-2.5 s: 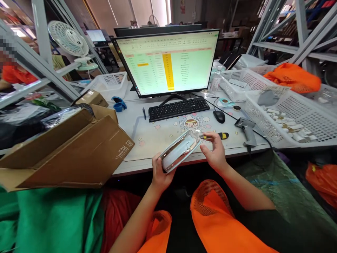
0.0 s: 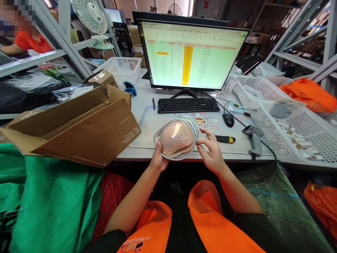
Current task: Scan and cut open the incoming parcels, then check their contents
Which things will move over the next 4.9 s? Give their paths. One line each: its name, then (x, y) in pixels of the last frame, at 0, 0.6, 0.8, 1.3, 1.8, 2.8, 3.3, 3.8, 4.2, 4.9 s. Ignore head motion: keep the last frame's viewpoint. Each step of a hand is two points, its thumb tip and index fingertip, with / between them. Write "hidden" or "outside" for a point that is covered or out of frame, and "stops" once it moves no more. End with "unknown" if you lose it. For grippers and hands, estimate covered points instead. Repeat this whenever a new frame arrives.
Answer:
clear pouch with light blue trim: (177, 138) (179, 146) (178, 147) (182, 158) (166, 134) (166, 134) (166, 134) (169, 137) (186, 160) (186, 165)
beige adhesive bra cups: (176, 139) (177, 153) (176, 155) (182, 165) (195, 167) (202, 184) (203, 165) (198, 145) (186, 161) (183, 166)
left hand: (159, 141)/(171, 135) (159, 151)/(163, 137) (160, 156)/(155, 138) (168, 164)/(163, 143) (178, 148)/(171, 132) unknown
right hand: (200, 145)/(197, 145) (196, 155)/(191, 145) (205, 144)/(187, 139) (193, 160)/(190, 154) (207, 155)/(204, 151) (197, 151)/(194, 145) (203, 165)/(197, 157) (198, 144)/(196, 139) (190, 156)/(192, 151) (196, 163)/(198, 145)

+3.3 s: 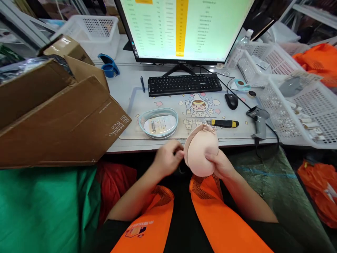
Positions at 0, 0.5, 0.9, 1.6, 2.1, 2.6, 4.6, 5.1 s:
clear pouch with light blue trim: (159, 123) (163, 125) (185, 152) (185, 158) (168, 149) (179, 178) (248, 169) hidden
beige adhesive bra cups: (202, 150) (198, 130) (188, 149) (185, 156) (168, 148) (178, 177) (243, 166) hidden
left hand: (186, 152)/(184, 153) (160, 137)/(154, 121) (174, 163)/(172, 138) (175, 171)/(169, 156) (158, 151)/(151, 139) (164, 172)/(170, 161) (239, 179)/(233, 158) (179, 144)/(182, 138)
right hand: (205, 157)/(197, 145) (197, 131)/(195, 124) (189, 146)/(191, 140) (197, 154)/(197, 133) (183, 167)/(179, 152) (187, 161)/(180, 155) (251, 191)/(263, 176) unknown

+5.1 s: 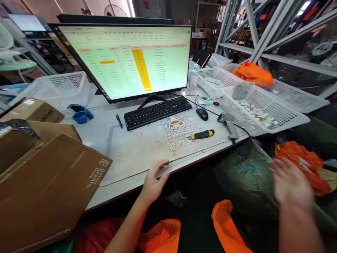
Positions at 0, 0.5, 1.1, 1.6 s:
left hand: (167, 170)/(168, 163) (137, 166)/(135, 162) (138, 167)/(138, 164) (139, 166)/(139, 163)

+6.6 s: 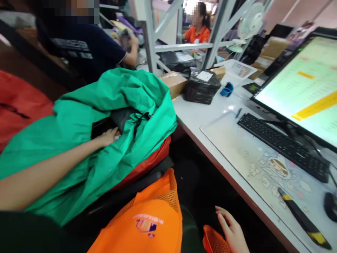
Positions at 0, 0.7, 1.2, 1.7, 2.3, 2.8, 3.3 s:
black plastic-wrapped parcel: (202, 86) (204, 83) (211, 115) (245, 131) (250, 130) (259, 126) (265, 134)
left hand: (129, 129)/(118, 131) (196, 86)/(195, 80) (195, 135)/(197, 129) (220, 140)/(225, 116) (229, 135)/(228, 122) (234, 123)/(229, 115) (249, 129)/(241, 119)

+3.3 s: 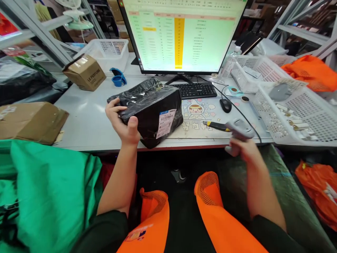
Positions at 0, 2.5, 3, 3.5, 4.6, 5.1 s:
black plastic-wrapped parcel: (148, 111) hidden (155, 126) (155, 125) (181, 122) (175, 126)
gray barcode scanner: (239, 133) (250, 125) stops
black and yellow utility knife: (217, 126) (169, 117) (186, 109) (232, 103) (231, 120) (178, 107)
right hand: (229, 140)/(230, 134) (170, 106)/(169, 116) (174, 101)/(179, 113) (231, 104)/(236, 110) (231, 124)/(228, 117) (184, 109)/(176, 104)

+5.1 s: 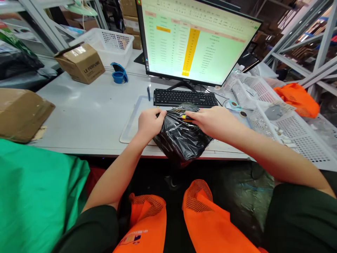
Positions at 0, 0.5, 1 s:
black and yellow utility knife: (191, 118) (241, 137) (224, 141)
left hand: (165, 111)/(165, 116) (169, 116)/(168, 117) (177, 124)/(177, 126)
right hand: (195, 120)/(186, 114) (241, 137)/(238, 135) (196, 119)/(188, 115)

